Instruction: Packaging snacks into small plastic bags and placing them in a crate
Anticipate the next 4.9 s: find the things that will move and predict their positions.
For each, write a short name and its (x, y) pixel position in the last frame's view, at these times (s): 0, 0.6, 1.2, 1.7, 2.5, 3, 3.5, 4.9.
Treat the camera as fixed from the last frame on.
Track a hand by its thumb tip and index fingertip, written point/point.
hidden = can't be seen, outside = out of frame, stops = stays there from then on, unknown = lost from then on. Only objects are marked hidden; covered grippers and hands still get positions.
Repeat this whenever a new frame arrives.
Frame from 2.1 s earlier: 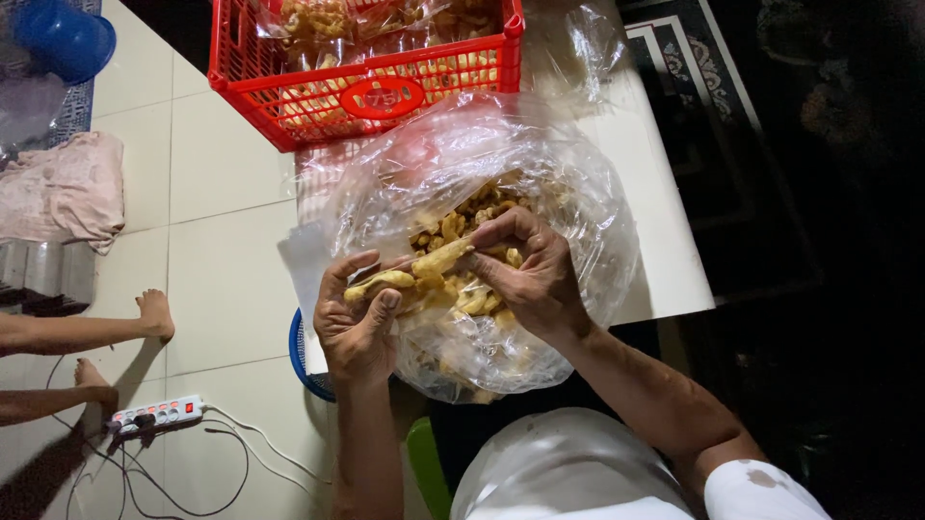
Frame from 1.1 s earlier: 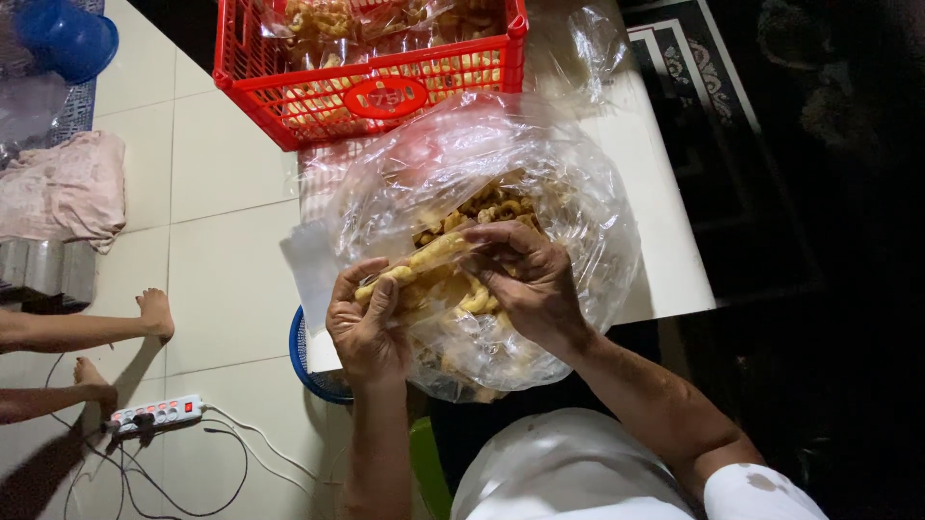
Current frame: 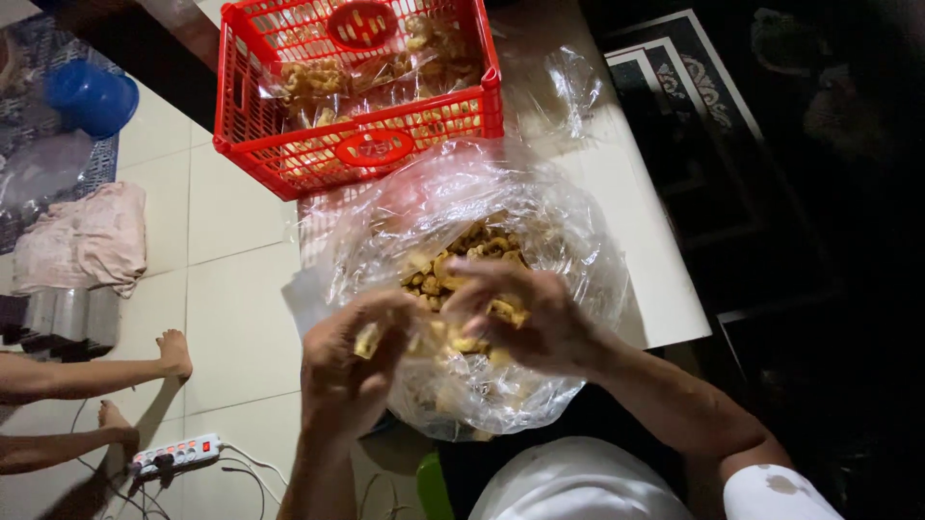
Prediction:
small clear bag filled with snacks: (402, 335) (404, 60) outside outside (508, 3) (444, 81) (449, 65) (449, 65)
left hand: (408, 318)/(415, 310) (288, 128)/(293, 133) (273, 12)/(269, 11) (341, 55)/(335, 41) (399, 92)/(400, 89) (361, 136)/(364, 139) (381, 119)/(359, 122) (445, 160)/(442, 158)
right hand: (469, 317)/(455, 280) (572, 164)/(576, 142) (558, 170)/(563, 159) (557, 169)/(560, 163) (556, 172)/(556, 169) (557, 172)/(557, 169) (558, 168)/(559, 167) (576, 102)/(581, 97)

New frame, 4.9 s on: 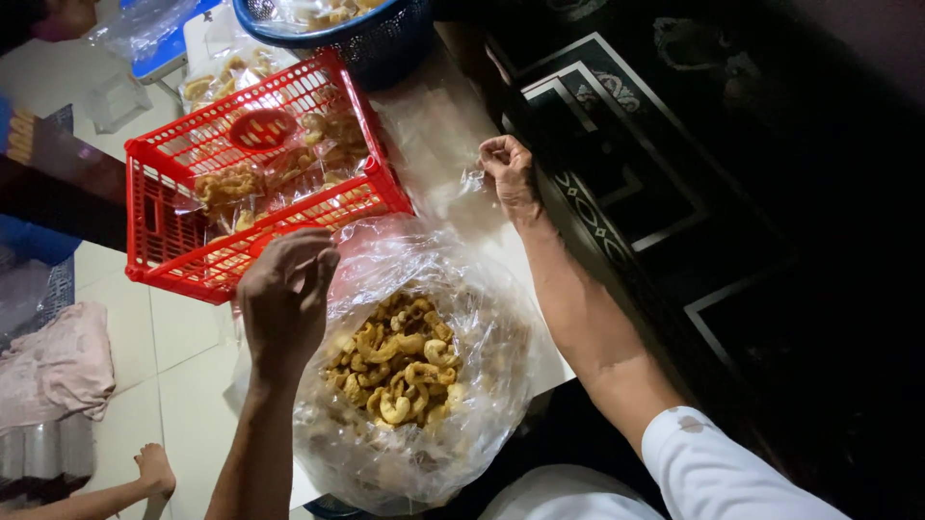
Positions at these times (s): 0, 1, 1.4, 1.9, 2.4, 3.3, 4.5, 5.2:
empty small clear plastic bag: (465, 170) (412, 183) (371, 206) (379, 203) (383, 204) (385, 218) (375, 221) (356, 232)
left hand: (334, 249)/(332, 247) (348, 187)/(351, 190) (307, 206)/(310, 203) (332, 205)/(332, 168) (345, 210)/(349, 223) (362, 221)/(360, 209) (327, 206)/(338, 215) (306, 224)/(312, 230)
right hand: (479, 151)/(483, 146) (461, 147)/(466, 141) (420, 185)/(419, 176) (421, 200)/(419, 189) (422, 191)/(422, 192) (407, 209)/(405, 202) (409, 211)/(408, 205) (461, 170)/(464, 152)

